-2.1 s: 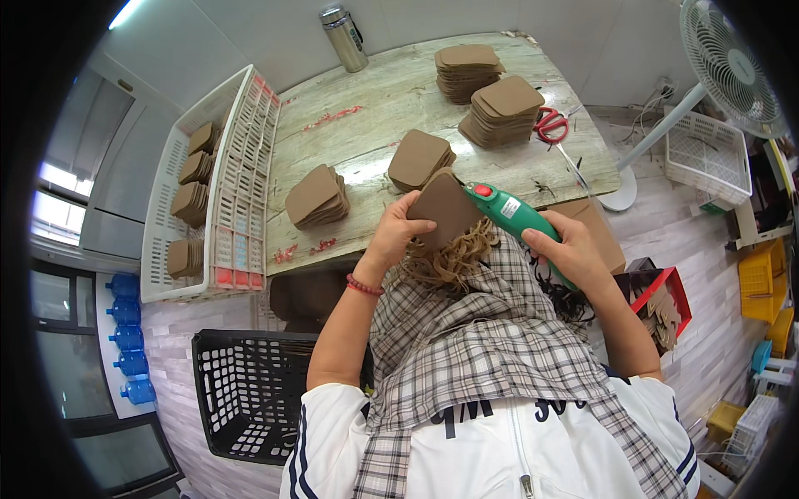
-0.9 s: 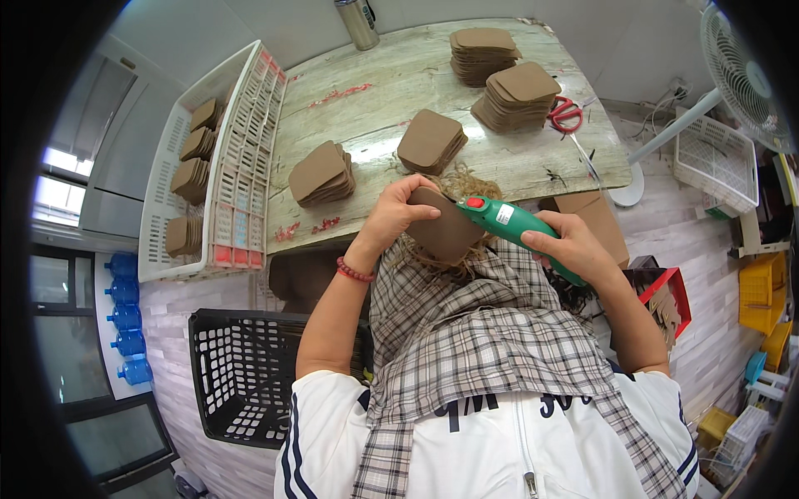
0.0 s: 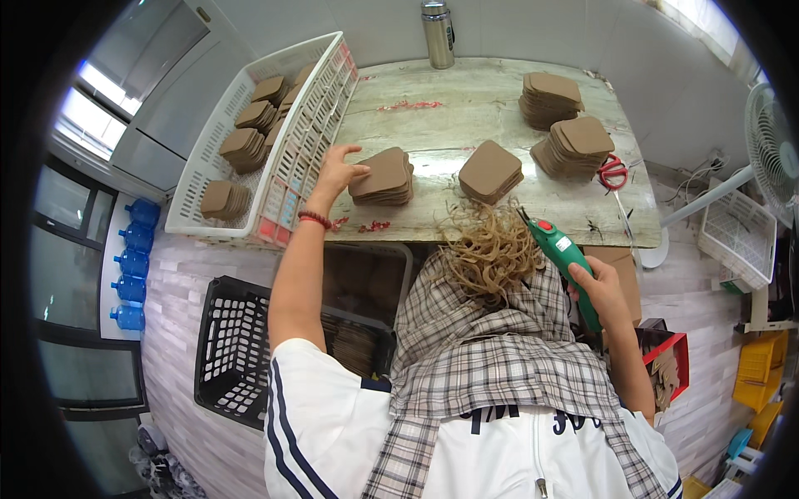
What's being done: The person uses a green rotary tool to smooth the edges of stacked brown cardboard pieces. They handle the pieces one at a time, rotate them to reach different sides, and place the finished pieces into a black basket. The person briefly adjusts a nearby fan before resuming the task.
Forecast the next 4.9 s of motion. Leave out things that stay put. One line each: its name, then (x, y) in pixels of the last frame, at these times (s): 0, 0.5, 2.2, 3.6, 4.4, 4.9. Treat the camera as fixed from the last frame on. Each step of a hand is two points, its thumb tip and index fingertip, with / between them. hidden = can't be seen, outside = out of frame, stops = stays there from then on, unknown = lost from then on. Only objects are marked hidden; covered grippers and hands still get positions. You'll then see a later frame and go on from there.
green rotary cutting tool: (566, 256) (564, 264) (583, 260) (569, 268) (566, 220) (535, 179)
brown cardboard piece: (380, 170) (384, 192) hidden hidden hidden hidden
stack of brown cardboard pieces: (382, 180) (382, 199) (293, 348) hidden hidden hidden
left hand: (367, 169)/(362, 149) (386, 201)/(382, 186) (301, 342)/(289, 360) (433, 205)/(422, 182) (507, 257)/(510, 227) (535, 241)/(542, 207)
right hand: (573, 266)/(569, 271) (569, 274)/(568, 277) (597, 267)/(592, 277) (567, 277)/(566, 280) (558, 231)/(572, 233) (528, 199)/(542, 172)

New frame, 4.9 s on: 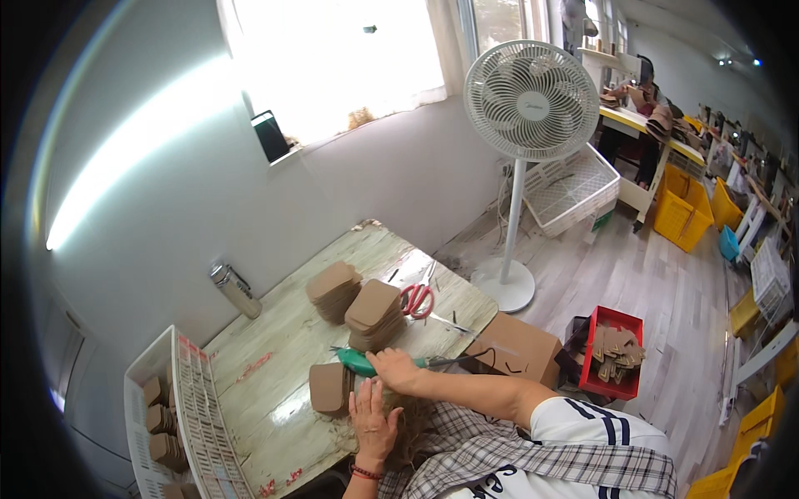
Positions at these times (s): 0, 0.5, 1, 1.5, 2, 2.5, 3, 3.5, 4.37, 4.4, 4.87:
white pedestal fan: (532, 102) (535, 104) (586, 117) (573, 130) (581, 138) (584, 137) (588, 137) (593, 138) (598, 137) stops
left hand: (400, 410)/(381, 387) (420, 407)/(423, 385) (419, 451)/(436, 437) (413, 442)/(422, 432) (409, 430)/(415, 427) (405, 421)/(411, 424) (405, 427)/(408, 430) (407, 419)/(407, 427) (413, 444)/(419, 441) stops
right hand: (377, 380)/(370, 353) (472, 43)/(474, 30) (539, 33)/(544, 32) (527, 60)/(539, 58) (535, 72)/(544, 67) (536, 76)/(538, 75) (537, 74)/(540, 73) (539, 74)/(543, 73) (539, 74)/(545, 73) stops

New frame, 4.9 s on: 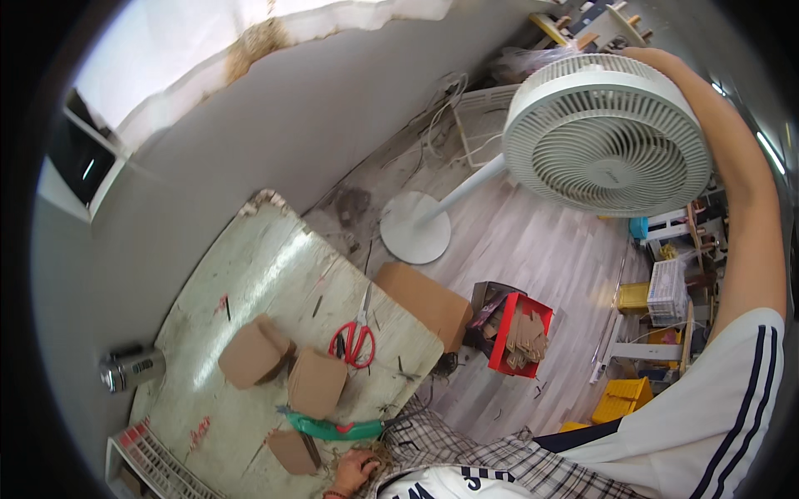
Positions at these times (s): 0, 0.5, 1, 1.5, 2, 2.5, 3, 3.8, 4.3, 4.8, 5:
green rotary cutting tool: (332, 430) (332, 430) (327, 430) (338, 414) (373, 443) (393, 487) (400, 490) (407, 491) stops
white pedestal fan: (607, 137) (537, 237) (596, 352) stops
brown cardboard piece: (291, 452) (291, 452) (291, 452) (283, 437) (296, 483) (308, 495) (319, 493) (353, 496) outside (352, 496) (357, 494)
left hand: (378, 465)/(375, 459) (382, 464)/(382, 452) (300, 469)/(286, 471) (288, 438)/(265, 442) (299, 478)/(285, 471) (309, 491)/(292, 478) (319, 487)/(303, 475) (349, 484)/(338, 481) (338, 492)/(329, 488) (343, 488)/(335, 482) (349, 486)/(342, 479)
right hand: (622, 68)/(626, 67) (489, 313)/(479, 296) (343, 426)/(337, 402) (343, 418)/(340, 394) (372, 442)/(374, 431) (400, 485)/(390, 471) (407, 487)/(397, 475) (415, 486)/(405, 474) (422, 482)/(413, 471) stops

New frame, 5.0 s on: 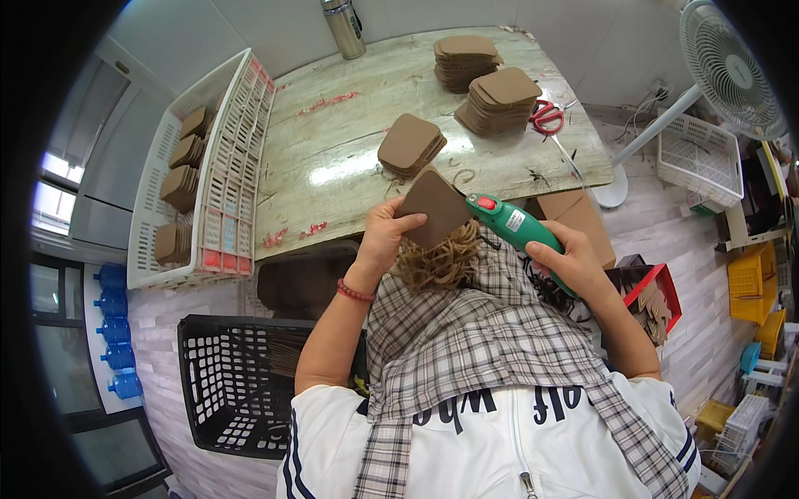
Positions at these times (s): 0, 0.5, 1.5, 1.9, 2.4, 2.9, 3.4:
green rotary cutting tool: (521, 230) (514, 227) (505, 245) (488, 237) (505, 220) (503, 214) (514, 210)
brown cardboard piece: (433, 208) (428, 225) (430, 242) (437, 257) (344, 194) stops
brown cardboard piece: (409, 141) (409, 141) (409, 141) (409, 141) (409, 141) (443, 122) (486, 123)
left hand: (424, 216)/(427, 200) (416, 225)/(413, 210) (422, 228)/(423, 204) (430, 240)/(432, 183) (358, 166)/(340, 149) (402, 149)/(386, 143) (420, 148)/(408, 136)
right hand: (530, 247)/(528, 239) (523, 238)/(517, 240) (515, 256)/(512, 255) (495, 246)/(492, 246) (509, 230)/(506, 229) (506, 226)/(504, 226) (520, 223)/(514, 223)

